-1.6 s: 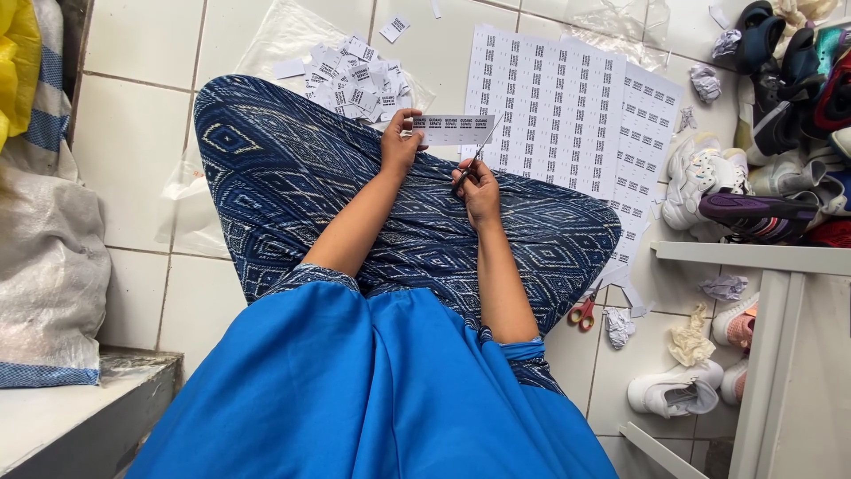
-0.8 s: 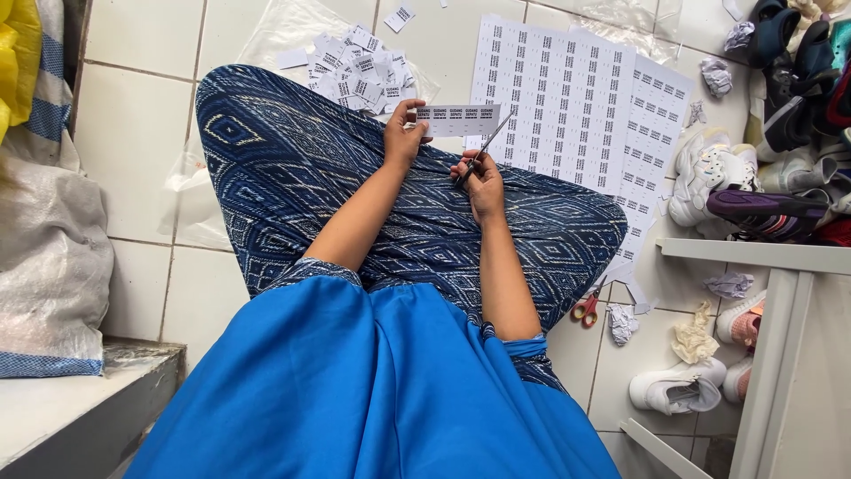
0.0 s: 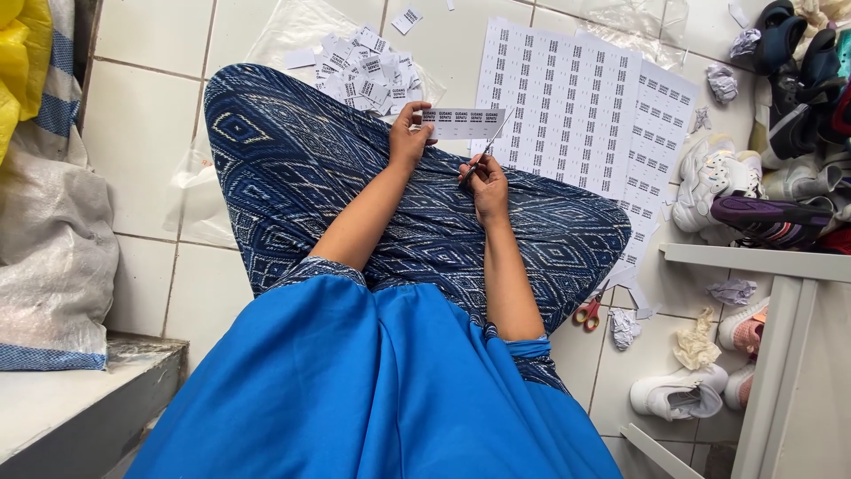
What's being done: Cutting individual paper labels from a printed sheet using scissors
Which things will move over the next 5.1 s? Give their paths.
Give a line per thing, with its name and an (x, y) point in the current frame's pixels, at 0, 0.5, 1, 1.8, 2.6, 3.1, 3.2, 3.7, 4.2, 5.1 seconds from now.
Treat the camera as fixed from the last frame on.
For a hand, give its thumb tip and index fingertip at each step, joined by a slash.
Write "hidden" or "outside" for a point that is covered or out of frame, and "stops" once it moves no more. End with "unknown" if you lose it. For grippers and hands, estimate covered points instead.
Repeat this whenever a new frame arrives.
black-handled scissors: (483, 156) (482, 152) (483, 153) (487, 151) (488, 152) (488, 152) (488, 151) (487, 150) (464, 157) (458, 167)
strip of printed paper labels: (463, 124) (462, 124) (463, 125) (463, 122) (463, 122) (463, 123) (463, 122) (462, 119) (462, 106) (479, 126)
left hand: (430, 125)/(429, 104) (430, 125)/(428, 103) (430, 125)/(428, 104) (430, 125)/(428, 103) (430, 125)/(427, 104) (430, 125)/(428, 103) (431, 124)/(428, 104) (431, 124)/(428, 103) (429, 118)/(425, 97) (447, 132)/(442, 111)
right hand: (461, 162)/(470, 159) (458, 162)/(467, 159) (461, 164)/(469, 151) (467, 159)/(474, 150) (465, 161)/(474, 152) (465, 162)/(474, 152) (465, 161)/(474, 152) (463, 164)/(471, 154) (442, 176)/(455, 164) (444, 174)/(448, 174)

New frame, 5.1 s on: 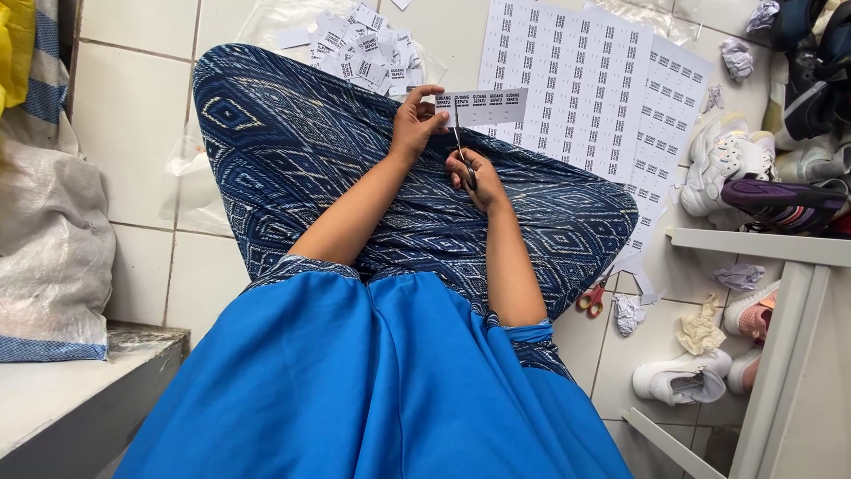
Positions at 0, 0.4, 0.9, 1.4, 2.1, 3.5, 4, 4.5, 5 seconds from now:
black-handled scissors: (460, 152) (462, 148) (462, 147) (463, 149) (463, 149) (465, 150) (465, 150) (471, 143) (481, 142)
single paper label: hidden hidden hidden hidden hidden hidden (450, 117) (405, 58) (381, 59)
left hand: (448, 115)/(443, 92) (454, 119)/(446, 97) (454, 120)/(447, 97) (455, 120)/(446, 98) (455, 120)/(445, 100) (452, 117)/(449, 118) (453, 116)/(447, 119) (404, 63)/(409, 59) (432, 116)/(433, 99)
right hand: (446, 159)/(449, 159) (447, 156)/(449, 157) (450, 155)/(449, 155) (449, 154)/(449, 157) (447, 156)/(451, 158) (448, 152)/(453, 161) (447, 152)/(453, 162) (451, 153)/(456, 156) (466, 149)/(465, 150)

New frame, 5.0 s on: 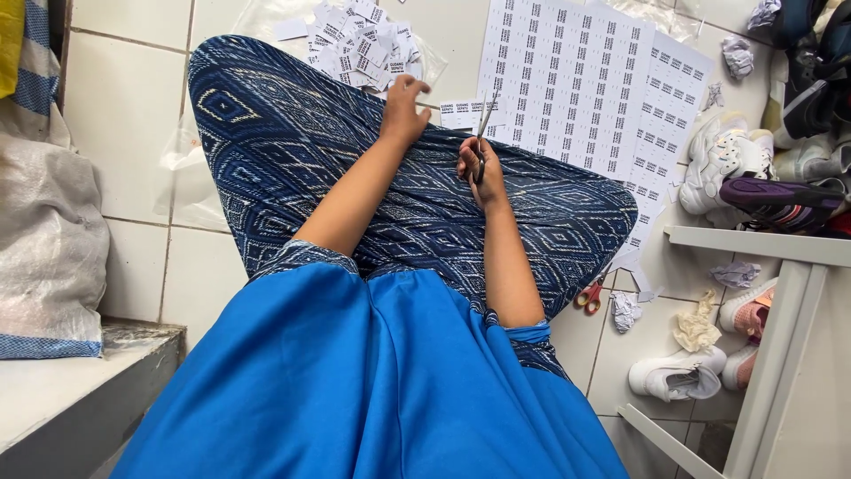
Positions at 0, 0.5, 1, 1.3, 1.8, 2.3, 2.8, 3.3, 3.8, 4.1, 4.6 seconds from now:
black-handled scissors: (479, 138) (480, 142) (478, 143) (478, 143) (476, 142) (474, 141) (459, 152) stops
strip of printed paper labels: (472, 113) (472, 113) (474, 120) (477, 121) (471, 92) (459, 82) (459, 81) (462, 79) (476, 107) stops
left hand: (428, 111)/(430, 94) (439, 146)/(450, 143) (437, 146)/(447, 143) (445, 134)/(447, 138) (446, 114)/(451, 110) (433, 101)/(429, 69) (433, 93)/(429, 77) (436, 94)/(429, 76) (451, 112)/(447, 92) stops
right hand: (463, 145)/(462, 146) (461, 147)/(463, 147) (457, 147)/(461, 148) (454, 147)/(459, 148) (451, 149)/(459, 149) (449, 152)/(457, 151) (438, 162)/(443, 162) (439, 159)/(449, 161) (443, 154)/(448, 154) stops

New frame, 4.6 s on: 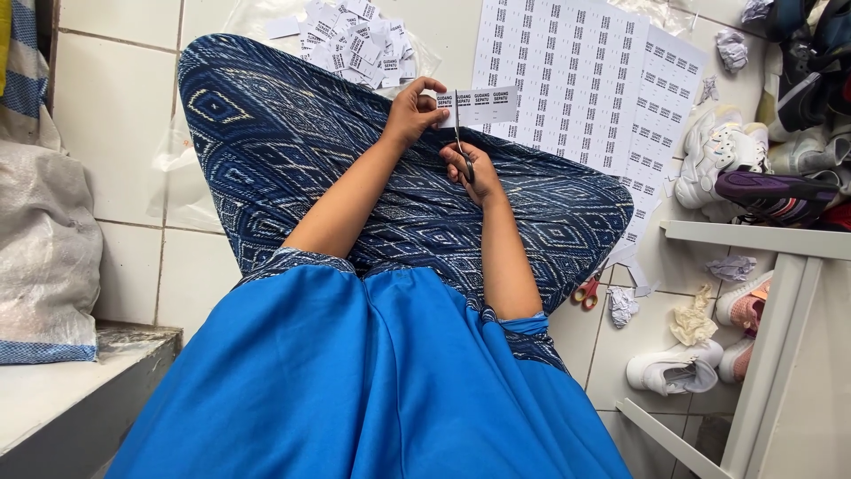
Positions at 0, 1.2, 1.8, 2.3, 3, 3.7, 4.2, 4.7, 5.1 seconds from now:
single paper label: hidden hidden hidden hidden hidden hidden hidden (450, 115) (410, 73)
left hand: (449, 112)/(445, 93) (450, 114)/(439, 93) (449, 113)/(440, 93) (450, 116)/(442, 95) (451, 118)/(444, 97) (453, 122)/(446, 100) (453, 121)/(446, 100) (453, 121)/(446, 100) (429, 86)/(420, 66)

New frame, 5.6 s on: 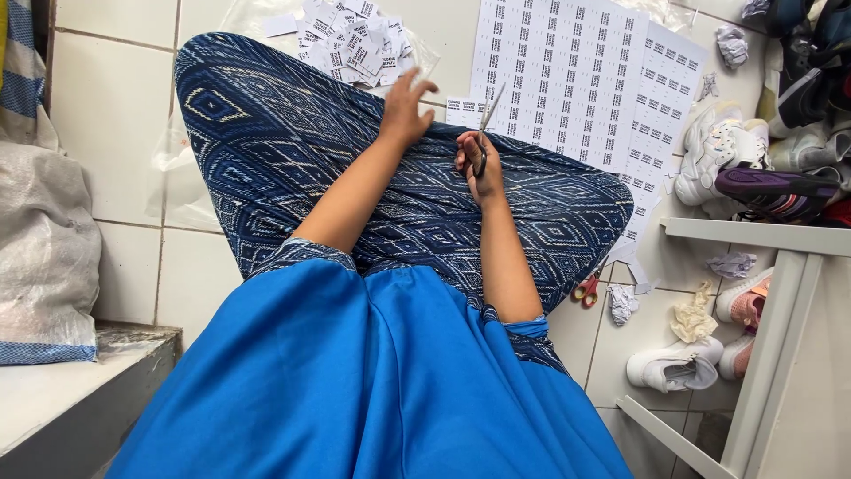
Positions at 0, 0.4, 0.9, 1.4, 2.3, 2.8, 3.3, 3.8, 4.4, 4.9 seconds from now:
black-handled scissors: (480, 134) (485, 138) (481, 136) (467, 138) (451, 144) stops
strip of printed paper labels: (469, 113) (469, 113) (466, 103) (451, 65) (449, 92) stops
left hand: (432, 112)/(437, 96) (461, 141)/(460, 136) (451, 126)/(453, 123) (429, 77)/(428, 70) (436, 111)/(428, 86) (442, 116)/(433, 90) (442, 116)/(434, 91) (442, 115)/(432, 91) (441, 114)/(430, 94) (439, 105)/(426, 94)
right hand: (467, 137)/(460, 138) (472, 139)/(466, 142) (464, 138)/(463, 137) (445, 147)/(445, 145) (432, 152)/(428, 148) (433, 150)/(429, 146) (434, 148)/(430, 146) stops

